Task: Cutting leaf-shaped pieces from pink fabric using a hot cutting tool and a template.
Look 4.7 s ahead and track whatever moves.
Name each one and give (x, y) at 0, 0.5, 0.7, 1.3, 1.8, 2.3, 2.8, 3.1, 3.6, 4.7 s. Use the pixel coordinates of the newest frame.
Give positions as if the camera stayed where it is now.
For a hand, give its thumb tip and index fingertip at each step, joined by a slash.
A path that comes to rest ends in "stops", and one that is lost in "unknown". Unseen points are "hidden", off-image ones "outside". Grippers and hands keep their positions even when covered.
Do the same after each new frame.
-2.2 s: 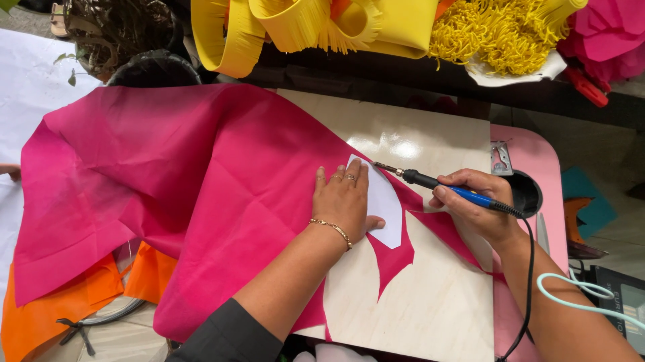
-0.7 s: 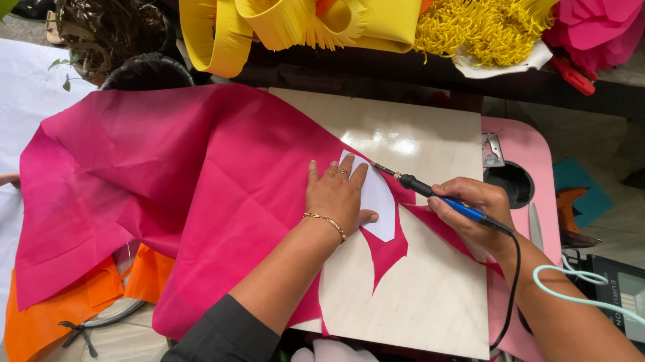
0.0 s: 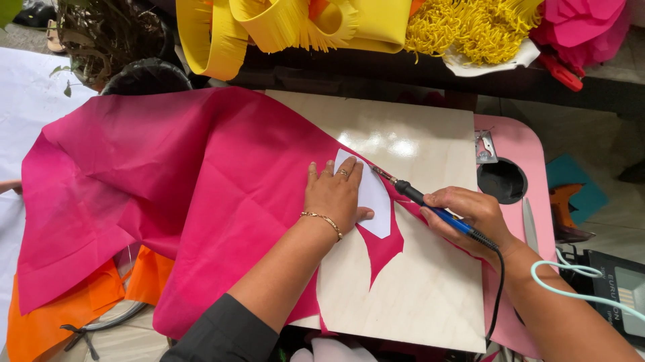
blue and black soldering iron: (427, 203) (429, 210) (429, 212) (431, 220) (433, 229) (434, 235) (434, 240) (435, 243) (437, 249) (434, 259)
left hand: (371, 214)/(359, 165) (370, 213)/(365, 168) (371, 213)/(366, 169) (370, 212)/(365, 170) (370, 212)/(369, 176) (369, 212)/(374, 181) stops
right hand: (425, 210)/(423, 204) (424, 218)/(424, 213) (425, 220)/(427, 216) (429, 228)/(429, 223) (431, 237)/(430, 232) (433, 241)/(431, 238) (435, 244)/(434, 243) (436, 248)/(434, 247) (437, 255)/(436, 253) (435, 266)/(433, 263)

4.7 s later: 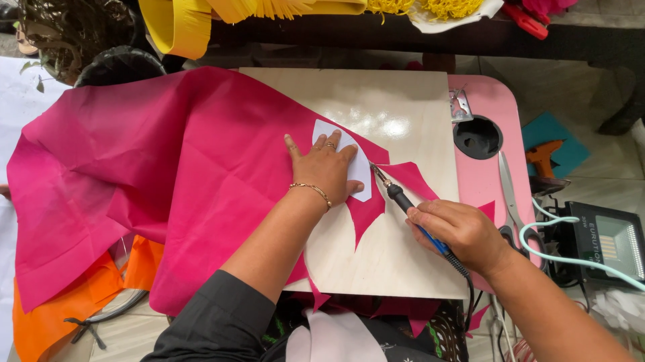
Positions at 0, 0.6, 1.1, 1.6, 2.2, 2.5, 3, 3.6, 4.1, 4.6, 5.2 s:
blue and black soldering iron: (412, 212) (410, 219) (408, 224) (405, 230) (402, 238) (400, 243) (398, 249) (398, 255) (397, 260) (394, 268) (392, 271)
right hand: (413, 219)/(411, 216) (409, 228)/(409, 226) (405, 234)/(408, 231) (403, 239)/(405, 235) (400, 248)/(401, 243) (400, 252)/(400, 247) (397, 258)/(397, 253) (395, 268)/(395, 259) (394, 275)/(395, 266) (396, 272)/(393, 275) (395, 278)/(392, 278)

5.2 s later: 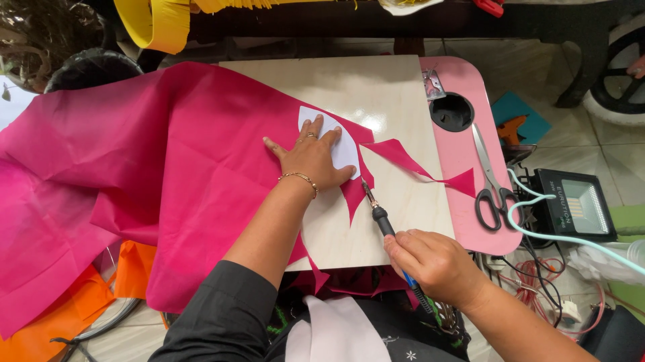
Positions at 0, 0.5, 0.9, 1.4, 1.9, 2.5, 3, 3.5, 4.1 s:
blue and black soldering iron: (391, 236) (393, 239) (463, 186) (441, 145) (427, 140) (425, 142) (424, 143) (424, 140) (429, 138)
right hand: (394, 243)/(391, 242) (395, 245)/(394, 246) (467, 188)/(468, 186) (441, 140)/(444, 143) (425, 133)/(425, 135) (424, 134)/(423, 137) (424, 136)/(422, 138) (425, 133)/(422, 136) (428, 132)/(426, 133)

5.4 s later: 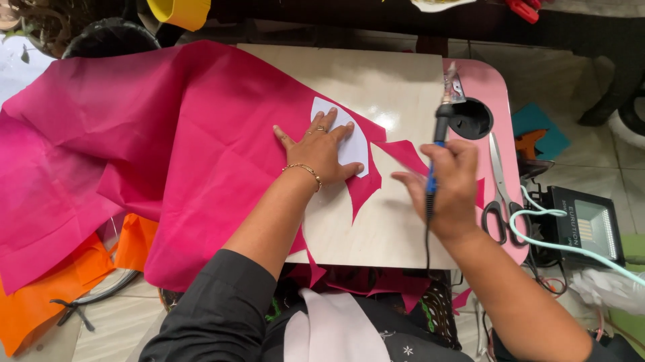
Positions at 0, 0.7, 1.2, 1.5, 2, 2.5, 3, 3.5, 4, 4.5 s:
blue and black soldering iron: (438, 146) (406, 139) (408, 123) (405, 120) (426, 133) (399, 103) (386, 98) (382, 98) (382, 99) (393, 102)
left hand: (358, 166)/(352, 125) (357, 167)/(351, 126) (357, 166)/(351, 126) (356, 166)/(350, 126) (352, 153)/(348, 121) (354, 155)/(330, 111) stops
right hand: (397, 168)/(424, 147) (368, 171)/(393, 141) (373, 159)/(396, 126) (373, 156)/(395, 124) (424, 141)/(424, 122) (396, 108)/(392, 98) (385, 102)/(379, 92) (382, 101)/(376, 93) (382, 102)/(377, 94) (392, 108)/(387, 98)

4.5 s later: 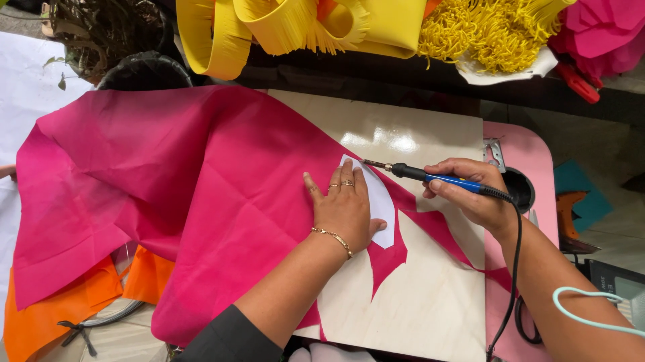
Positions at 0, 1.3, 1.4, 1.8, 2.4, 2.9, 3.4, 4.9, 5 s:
blue and black soldering iron: (430, 178) (442, 206) (442, 209) (442, 220) (442, 234) (444, 246) (445, 255) (439, 283) (438, 286)
left hand: (384, 225)/(356, 173) (381, 224)/(360, 173) (380, 224)/(361, 173) (382, 224)/(366, 174) (382, 223)/(371, 177) (380, 222)/(377, 178) unknown
right hand: (429, 186)/(424, 171) (443, 213)/(438, 202) (444, 215)/(439, 204) (444, 230)/(439, 215) (443, 244)/(439, 229) (445, 256)/(440, 242) (444, 266)/(440, 254) (439, 297)/(436, 283) (436, 300)/(434, 288)

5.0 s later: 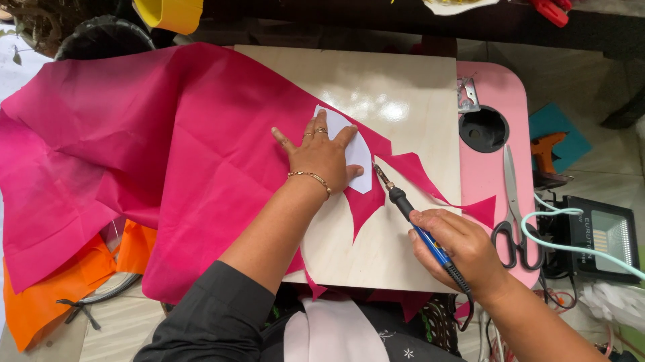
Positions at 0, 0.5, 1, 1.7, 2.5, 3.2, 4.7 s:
blue and black soldering iron: (413, 218) (409, 228) (409, 227) (397, 231) (392, 243) (391, 254) (410, 110)
left hand: (357, 168)/(352, 129) (360, 170)/(351, 132) (358, 170)/(356, 142) (362, 172)/(356, 146) (361, 171)/(356, 145) (361, 173)/(356, 146) (357, 171)/(350, 144)
right hand: (412, 232)/(410, 221) (409, 243)/(410, 231) (408, 239)/(409, 227) (392, 243)/(397, 230) (390, 254)/(393, 241) (387, 265)/(393, 254) (376, 140)/(398, 114)

